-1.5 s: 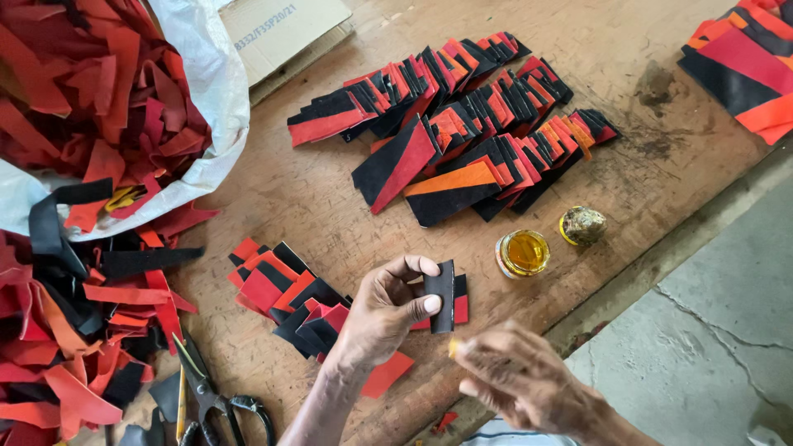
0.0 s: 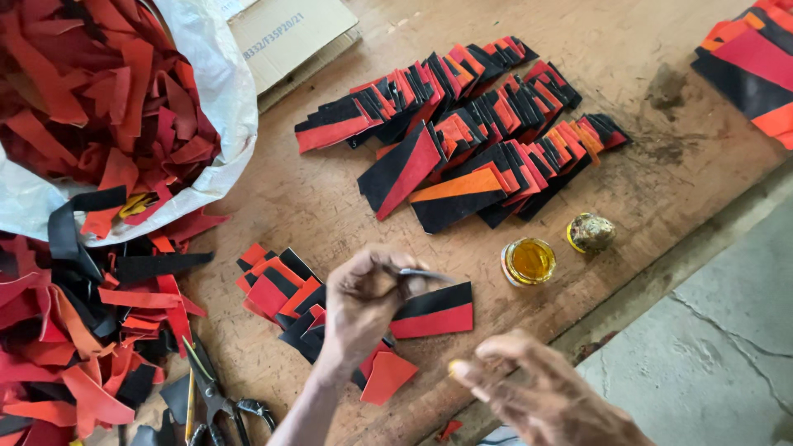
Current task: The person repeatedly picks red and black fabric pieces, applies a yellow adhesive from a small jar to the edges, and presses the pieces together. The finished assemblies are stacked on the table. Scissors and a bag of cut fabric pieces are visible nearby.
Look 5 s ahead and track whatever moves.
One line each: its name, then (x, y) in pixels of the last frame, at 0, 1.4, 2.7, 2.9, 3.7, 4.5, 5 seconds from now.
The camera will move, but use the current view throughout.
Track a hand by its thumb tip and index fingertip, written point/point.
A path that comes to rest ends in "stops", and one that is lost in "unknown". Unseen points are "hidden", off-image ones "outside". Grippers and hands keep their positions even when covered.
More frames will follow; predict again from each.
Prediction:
small black fabric piece: (421, 274) (422, 146) (422, 146) (422, 146) (422, 146) (422, 146) hidden
red and black fabric strip: (432, 311) (457, 303) (450, 319) (448, 319) (441, 319) (411, 195) (409, 145)
left hand: (420, 284)/(410, 262) (446, 300)/(442, 277) (454, 294)/(458, 299) (455, 296)/(454, 301) (447, 292)/(452, 295) (405, 224)/(419, 198) (413, 173)/(420, 153)
right hand: (477, 399)/(457, 369) (522, 298)/(527, 263) (490, 362)/(494, 301) (495, 356)/(499, 291) (469, 358)/(475, 319) (524, 349)/(524, 310) (566, 316)/(575, 273)

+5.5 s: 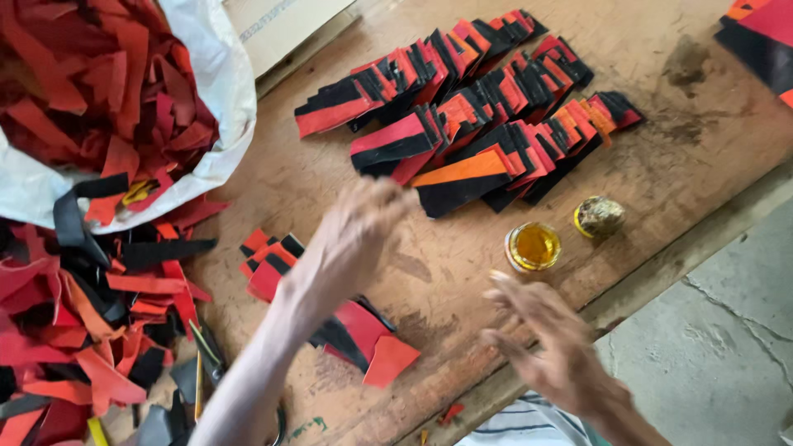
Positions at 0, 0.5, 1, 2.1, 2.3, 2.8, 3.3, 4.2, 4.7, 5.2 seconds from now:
small orange-red fabric piece: (389, 361) (389, 361) (393, 371) (457, 279) (457, 281) (466, 285) (463, 304) (447, 292) (460, 316) (402, 166)
red fabric strip with black edge: (354, 331) (342, 329) (331, 327) (398, 281) (394, 283) (429, 279) stops
left hand: (395, 237)/(409, 199) (367, 363)/(375, 311) (365, 380)/(378, 360) (460, 307)/(458, 263) (460, 307)/(454, 258) (465, 294)/(470, 266) (452, 316)/(464, 275) (439, 307)/(445, 262) (449, 330)/(453, 283) (396, 182)/(393, 171)
right hand: (483, 337)/(497, 274) (406, 367)/(409, 291) (431, 367)/(433, 294) (538, 296)/(524, 243) (543, 296)/(530, 246) (603, 332)/(635, 292) (487, 365)/(501, 276) (465, 347)/(466, 292) (500, 301)/(532, 227) (577, 303)/(638, 217)

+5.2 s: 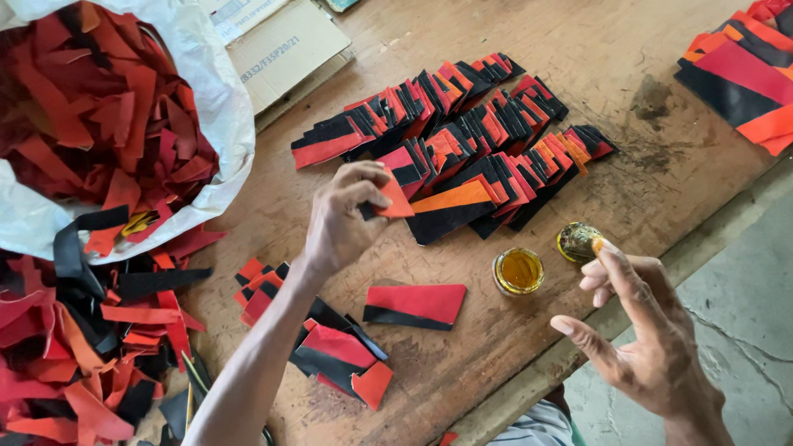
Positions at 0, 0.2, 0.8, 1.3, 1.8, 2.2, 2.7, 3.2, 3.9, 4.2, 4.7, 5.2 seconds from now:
small orange-red fabric piece: (393, 199) (403, 180) (399, 175) (399, 175) (399, 175) (399, 175) (399, 175) (399, 175) (399, 175) (399, 175) hidden hidden
red fabric strip with black edge: (414, 306) (414, 306) (414, 306) (436, 303) (454, 341) (443, 338) (429, 325) (426, 332) (370, 270) (382, 211) (397, 172) (371, 182)
left hand: (387, 214)/(385, 205) (393, 193)/(390, 184) (398, 243)/(406, 223) (444, 313)/(447, 285) (465, 318)/(476, 319) (453, 313)/(467, 311) (439, 301)/(445, 302) (437, 307)/(448, 304) (367, 264)/(379, 248) (399, 232)/(374, 202) (405, 208)/(391, 168) (353, 298)/(363, 289)
right hand: (559, 323)/(605, 242) (565, 313)/(613, 231) (547, 324)/(554, 259) (520, 360)/(529, 300) (476, 377)/(491, 301) (469, 360)/(477, 303) (452, 361)/(452, 306) (451, 349)/(452, 286) (495, 377)/(488, 345) (526, 358)/(521, 324) (553, 332)/(551, 296) (471, 361)/(469, 305)

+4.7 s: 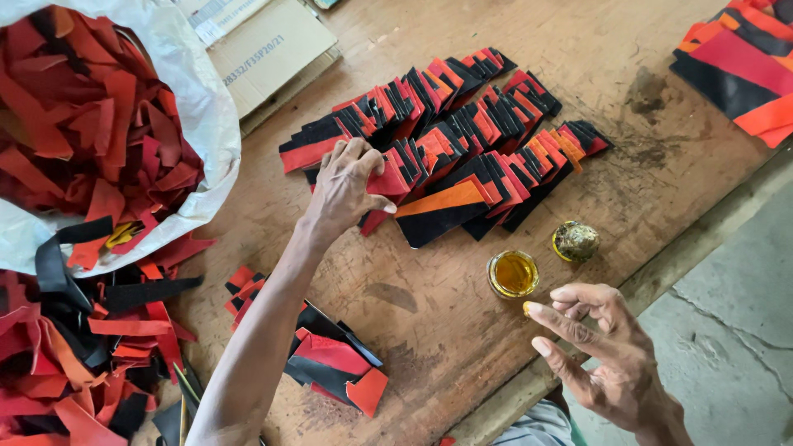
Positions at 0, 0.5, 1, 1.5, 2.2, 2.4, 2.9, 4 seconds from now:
red fabric strip with black edge: (382, 177) (355, 188) stops
small orange fabric piece: (367, 391) (367, 391) (367, 391) (378, 388) (363, 397) (353, 397) (443, 329) (450, 323)
crimson and black fabric strip: (328, 363) (328, 363) (328, 363) (291, 391) (270, 399) (298, 382) (363, 343) (379, 331)
left hand: (391, 213)/(376, 173) (339, 309)/(348, 300) (346, 400)/(353, 351) (361, 400)/(363, 384) (334, 394)/(353, 386) (339, 402)/(357, 376) (424, 334)/(444, 308) (438, 327)/(438, 316)
right hand: (540, 339)/(537, 304) (460, 368)/(456, 313) (411, 390)/(408, 325) (438, 386)/(438, 325) (469, 381)/(472, 317) (481, 388)/(483, 329) (515, 335)/(507, 281) (570, 355)/(583, 313)

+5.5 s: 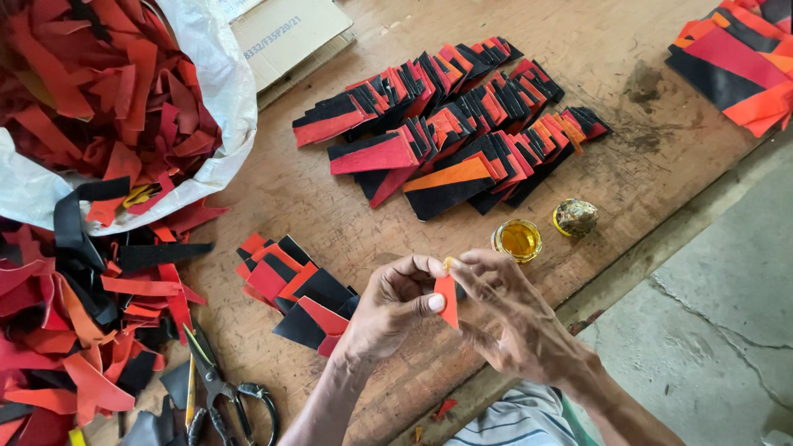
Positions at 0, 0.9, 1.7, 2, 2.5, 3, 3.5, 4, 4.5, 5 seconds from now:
small orange fabric piece: (446, 299) (404, 197) (391, 151) stops
crimson and black fabric strip: hidden (425, 284) (425, 284) (444, 282) (440, 280) (436, 300) (432, 308) (426, 298) (423, 296) (417, 279)
left hand: (440, 300)/(441, 274) (394, 210)/(395, 204) (386, 175)/(397, 160) (441, 288)/(433, 253) (444, 279)/(442, 268) (449, 306)/(451, 293) (439, 316)/(443, 300) (434, 298)/(435, 290) (428, 294)/(431, 285) (418, 282)/(419, 267)
right hand: (456, 333)/(462, 273) (479, 370)/(456, 336) (535, 277)/(536, 230) (519, 284)/(523, 245) (582, 296)/(615, 241) (477, 370)/(469, 290) (469, 356)/(467, 290) (467, 360)/(457, 323) (461, 367)/(456, 320) (476, 380)/(462, 344)

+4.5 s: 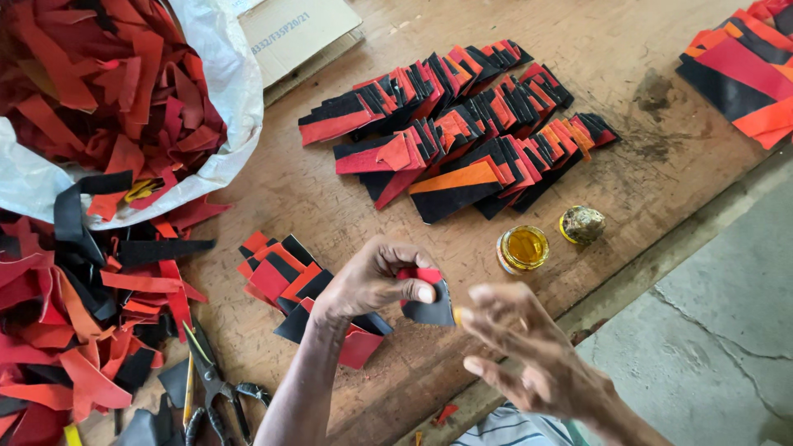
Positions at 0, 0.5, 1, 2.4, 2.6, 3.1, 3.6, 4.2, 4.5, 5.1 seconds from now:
crimson and black fabric strip: (428, 297) (422, 280) (377, 174) (373, 168) stops
small dark red fabric piece: (359, 348) (359, 348) (359, 348) (359, 348) (372, 353) (378, 381) (472, 295) (471, 284) (465, 281) (460, 285)
black fabric strip with red wedge: (295, 322) (295, 322) (295, 322) (295, 322) (289, 334) (293, 354) (399, 282) (410, 277) (406, 263) (406, 263)
left hand: (433, 295)/(436, 286) (423, 283)/(425, 268) (386, 201)/(366, 183) (348, 349)/(361, 315) (351, 358)/(361, 339) (344, 379)/(369, 373) (458, 301)/(474, 275) (463, 299)/(467, 269) (460, 291)/(459, 275) (456, 292)/(455, 272)
right hand: (465, 369)/(463, 321) (480, 383)/(469, 346) (524, 356)/(515, 318) (421, 365)/(421, 283) (423, 363)/(423, 283) (485, 368)/(481, 291) (536, 299)/(530, 244) (534, 284)/(523, 248) (546, 296)/(537, 244) (560, 301)/(570, 258)

